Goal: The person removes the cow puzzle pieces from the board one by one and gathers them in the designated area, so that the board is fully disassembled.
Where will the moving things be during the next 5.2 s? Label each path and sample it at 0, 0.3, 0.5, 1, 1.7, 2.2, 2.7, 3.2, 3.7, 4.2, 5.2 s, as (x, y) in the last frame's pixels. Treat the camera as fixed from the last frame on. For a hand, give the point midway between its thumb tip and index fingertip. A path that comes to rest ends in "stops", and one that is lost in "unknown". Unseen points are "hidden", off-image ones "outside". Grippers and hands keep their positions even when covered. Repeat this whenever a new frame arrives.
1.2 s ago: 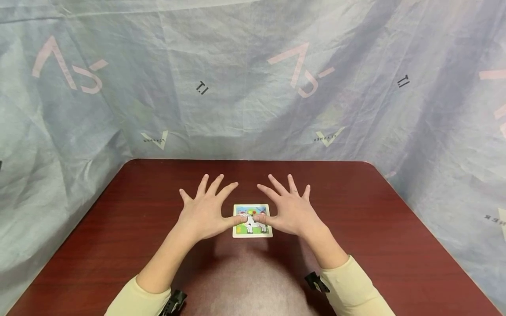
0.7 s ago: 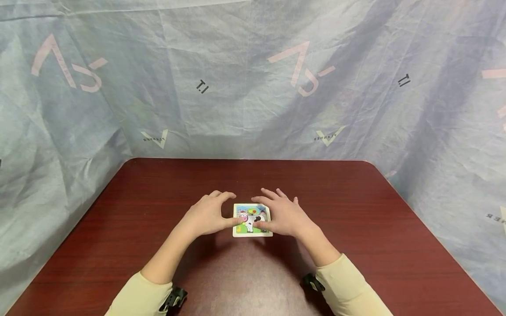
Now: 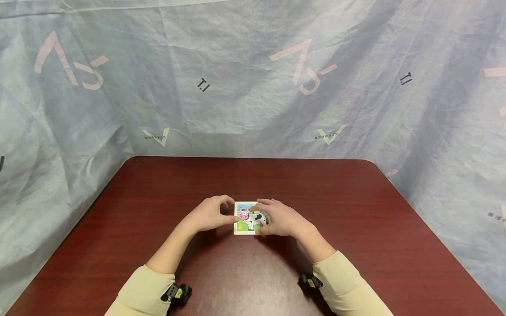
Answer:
blue corner puzzle piece with cow's head top: (242, 208) (242, 208) (242, 208) (242, 208) (242, 208) (243, 207) (243, 207) (243, 207) (244, 207) (244, 205) (215, 206)
left hand: (239, 212) (239, 211) (239, 211) (242, 210) (243, 210) (243, 209) (243, 209) (243, 209) (242, 206) (241, 204) (214, 203)

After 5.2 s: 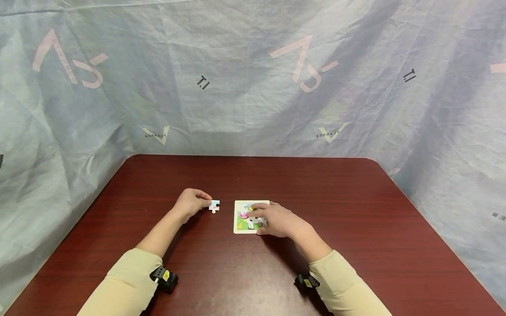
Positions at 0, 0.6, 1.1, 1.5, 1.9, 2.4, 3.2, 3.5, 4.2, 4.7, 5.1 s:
blue corner puzzle piece with cow's head top: (214, 205) (198, 205) (186, 205) (181, 205) stops
left hand: (214, 202) (198, 202) (186, 202) (181, 202) (181, 201) (181, 199) (231, 198) (244, 203) (249, 208) stops

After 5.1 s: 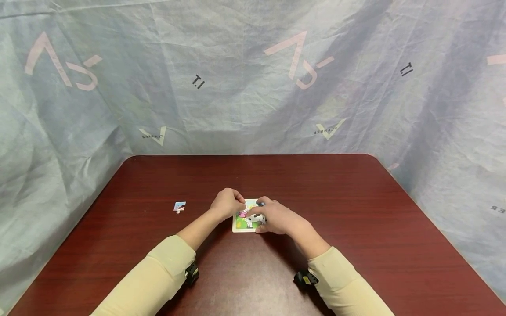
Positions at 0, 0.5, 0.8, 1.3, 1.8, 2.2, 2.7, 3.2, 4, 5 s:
blue, green and yellow edge puzzle piece: (250, 205) (250, 204) (249, 204) (238, 202) (216, 202) (208, 202) (202, 203) (200, 204) stops
left hand: (247, 207) (248, 206) (248, 205) (234, 203) (213, 203) (205, 202) (198, 203) (196, 205) (204, 202) (250, 207)

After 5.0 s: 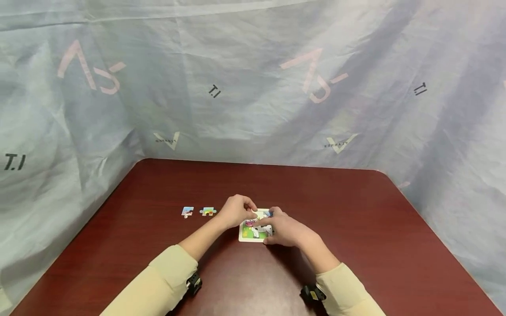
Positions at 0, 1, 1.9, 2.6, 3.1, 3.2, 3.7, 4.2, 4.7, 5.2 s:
blue corner puzzle piece with cow's tail: (266, 215) (266, 215) (266, 215) (267, 215) (268, 215) (268, 215) (268, 214) (261, 214) (244, 212) (232, 212)
left hand: (259, 216) (262, 219) (265, 219) (267, 216) (269, 214) (269, 214) (270, 215) (262, 214) (244, 212) (233, 212)

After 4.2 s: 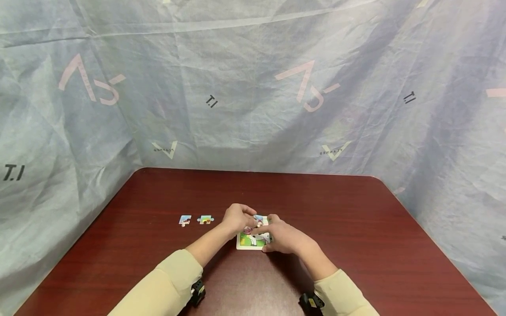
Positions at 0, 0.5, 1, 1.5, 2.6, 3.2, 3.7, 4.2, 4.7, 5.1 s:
blue corner puzzle piece with cow's tail: (259, 220) (241, 219) (229, 219) (225, 219) (224, 220) (225, 220) (226, 218) hidden hidden hidden
left hand: (259, 220) (242, 219) (230, 219) (226, 220) (226, 220) (225, 220) (233, 220) (248, 227) (249, 232) (249, 232)

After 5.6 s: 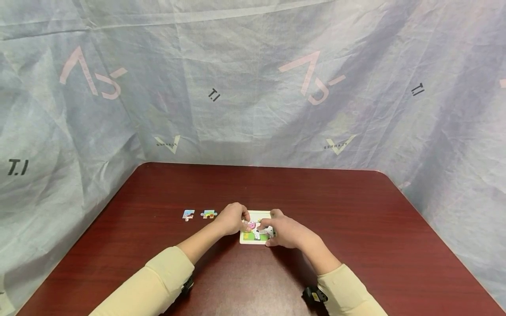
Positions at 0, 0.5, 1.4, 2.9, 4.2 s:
puzzle piece with pink cow snout: (251, 226) (250, 227) (251, 225) (250, 224) (239, 220)
left hand: (252, 227) (252, 227) (251, 222) (251, 222) (239, 216)

